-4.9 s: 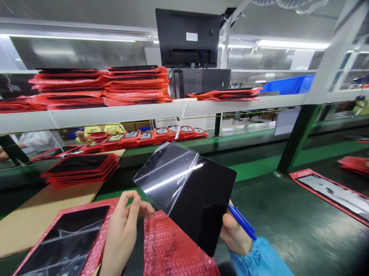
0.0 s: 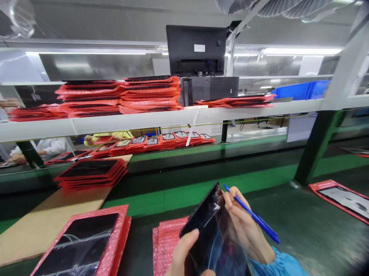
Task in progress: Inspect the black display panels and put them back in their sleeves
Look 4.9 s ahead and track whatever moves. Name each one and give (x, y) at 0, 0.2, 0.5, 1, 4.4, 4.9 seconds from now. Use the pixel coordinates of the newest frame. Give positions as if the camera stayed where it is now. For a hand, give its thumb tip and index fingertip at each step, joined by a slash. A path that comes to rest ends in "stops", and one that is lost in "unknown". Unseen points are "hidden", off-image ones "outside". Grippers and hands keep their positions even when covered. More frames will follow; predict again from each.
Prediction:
black display panel: (212, 242) (207, 239) (197, 244) (201, 245) outside outside
red bubble-wrap sleeve: (168, 247) (168, 247) (168, 247) (168, 247) outside (114, 264)
blue pen: (252, 215) (251, 212) (254, 210) (250, 209) hidden outside
right hand: (227, 204)/(233, 201) (227, 201)/(233, 198) (230, 200)/(235, 192) (226, 201)/(231, 193) unknown

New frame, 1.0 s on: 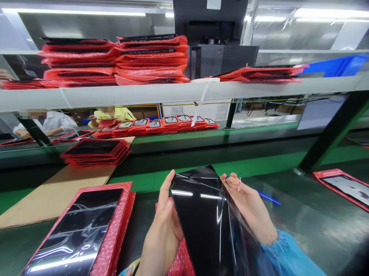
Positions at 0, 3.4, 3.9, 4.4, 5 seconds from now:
black display panel: (209, 226) (131, 272) (111, 264) (88, 254) (88, 254)
red bubble-wrap sleeve: (182, 259) (139, 250) (117, 236) (91, 219) (91, 219)
blue pen: (257, 192) hidden (230, 257) outside (237, 262)
left hand: (170, 192)/(172, 170) (114, 233)/(112, 213) unknown

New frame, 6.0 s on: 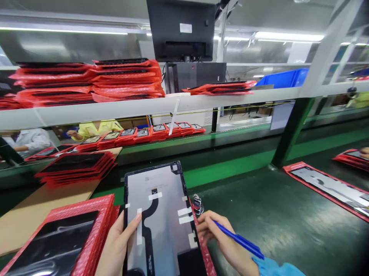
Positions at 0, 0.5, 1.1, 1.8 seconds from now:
black display panel: (161, 226) (161, 214) (154, 180) (160, 187)
blue pen: (238, 239) (222, 224) (223, 203) (214, 208)
left hand: (142, 211)/(137, 199) (143, 197)/(138, 184) (149, 195)/(151, 190) (164, 223)/(170, 222)
right hand: (205, 217)/(198, 219) (192, 227)/(190, 222) (201, 174)/(191, 173) (197, 205)/(189, 184)

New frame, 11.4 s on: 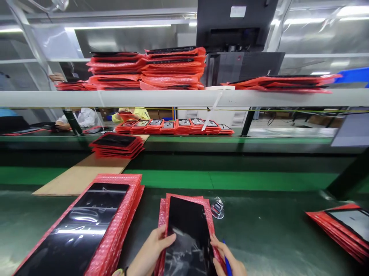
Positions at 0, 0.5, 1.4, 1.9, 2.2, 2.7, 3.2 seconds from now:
black display panel: (187, 242) (99, 232) (106, 194) stops
black display panel: hidden (190, 249) (190, 249) (190, 249) (195, 255) (193, 224) (199, 208)
red bubble-wrap sleeve: (189, 238) (107, 234) (86, 225) stops
blue pen: hidden hidden outside (234, 268) (250, 273) (270, 262) (274, 256)
left hand: (177, 235)/(176, 227) (95, 201)/(100, 193) (166, 251)/(167, 236) (173, 233)/(171, 222) (186, 240)/(177, 217) (169, 199)/(161, 184) (173, 187)/(162, 169)

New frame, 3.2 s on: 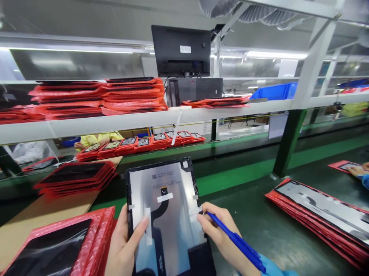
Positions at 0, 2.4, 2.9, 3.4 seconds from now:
black display panel: (167, 222) (150, 214) (147, 221) (156, 221)
blue pen: (236, 242) (219, 247) (229, 240) (228, 242)
right hand: (195, 215)/(208, 229) (184, 257)/(177, 218) (194, 236)/(187, 230) (190, 228)/(186, 229)

